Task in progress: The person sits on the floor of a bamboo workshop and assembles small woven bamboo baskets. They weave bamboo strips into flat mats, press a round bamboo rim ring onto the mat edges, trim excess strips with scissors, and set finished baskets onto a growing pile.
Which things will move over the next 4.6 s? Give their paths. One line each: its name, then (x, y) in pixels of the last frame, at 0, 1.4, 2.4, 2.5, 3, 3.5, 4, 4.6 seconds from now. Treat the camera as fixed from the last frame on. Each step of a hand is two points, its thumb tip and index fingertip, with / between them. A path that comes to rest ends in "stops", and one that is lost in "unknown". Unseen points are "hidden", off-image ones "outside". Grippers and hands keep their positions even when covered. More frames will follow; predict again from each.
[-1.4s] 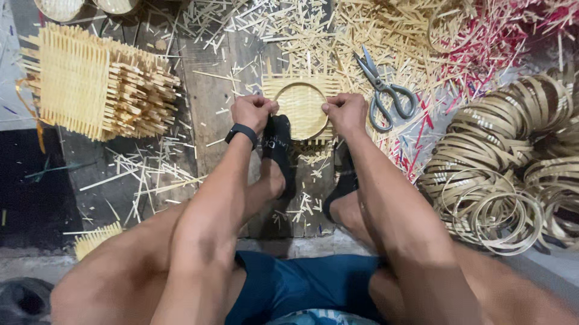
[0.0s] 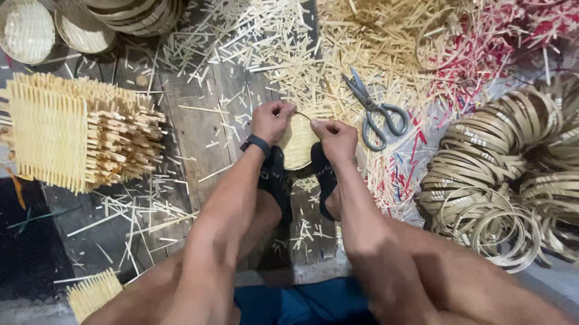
grey metal scissors: (373, 108) (364, 109) (342, 141) (340, 139) (343, 129) (340, 127) (336, 122) (343, 121)
woven bamboo basket piece: (298, 144) (298, 137) (287, 129) (291, 131) (294, 134) (299, 136) (301, 131) (300, 130)
left hand: (294, 103)/(289, 107) (306, 144)/(275, 115) (309, 148)/(290, 125) (312, 147)/(294, 126) (301, 151)/(289, 120) (297, 155)/(307, 128) (309, 151)/(302, 127) (305, 148)/(279, 119)
right hand: (313, 124)/(317, 127) (369, 138)/(380, 118) (346, 155)/(361, 141) (347, 152)/(362, 138) (351, 140)/(365, 130) (349, 141)/(360, 125) (343, 134)/(360, 116) (355, 130)/(364, 119)

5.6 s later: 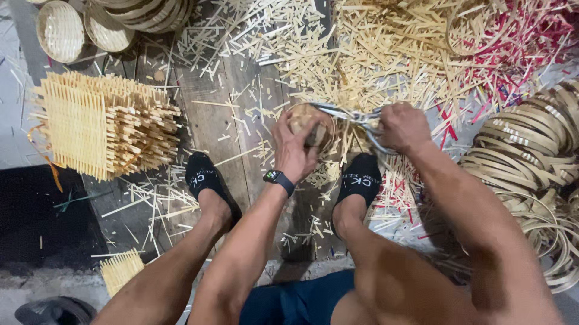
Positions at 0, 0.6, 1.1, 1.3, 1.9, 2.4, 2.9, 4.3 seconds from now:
grey metal scissors: (358, 118) (361, 118) (401, 97) stops
woven bamboo basket piece: (308, 127) (306, 127) (318, 135) (319, 140) (311, 135) (313, 132) (255, 136) (4, 29)
bamboo rim ring: hidden (306, 126) (318, 133) (320, 137) (314, 134) (319, 128) (258, 135) hidden
wooden press with block handle: (309, 130) (309, 131) (316, 143) (316, 143) (316, 143) (325, 132) (331, 133) hidden
square woven bamboo mat: (75, 125) (75, 125) (75, 125) (75, 125) (75, 125) (75, 125) (75, 125) (51, 103)
left hand: (321, 149)/(319, 114) (310, 145)/(309, 111) (310, 116)/(312, 109) (310, 119)/(311, 112) (305, 146)/(306, 137) (317, 118)/(308, 102) (245, 106)/(241, 106) (106, 108)/(100, 106)
right hand: (372, 128)/(387, 118) (377, 129)/(386, 125) (355, 140)/(359, 121) (339, 132)/(340, 129) (337, 139)/(337, 145) (323, 141)/(324, 126) (342, 131)/(340, 131) (330, 131)/(328, 134)

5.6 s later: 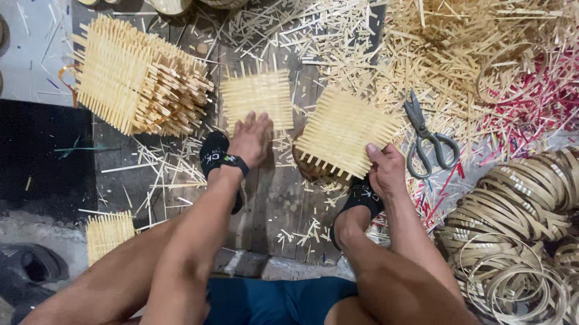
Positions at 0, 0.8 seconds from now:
square woven bamboo mat: (346, 133) (317, 155)
left hand: (266, 139)/(270, 117) (291, 154)/(283, 143)
right hand: (367, 149)/(367, 140) (346, 160)/(351, 157)

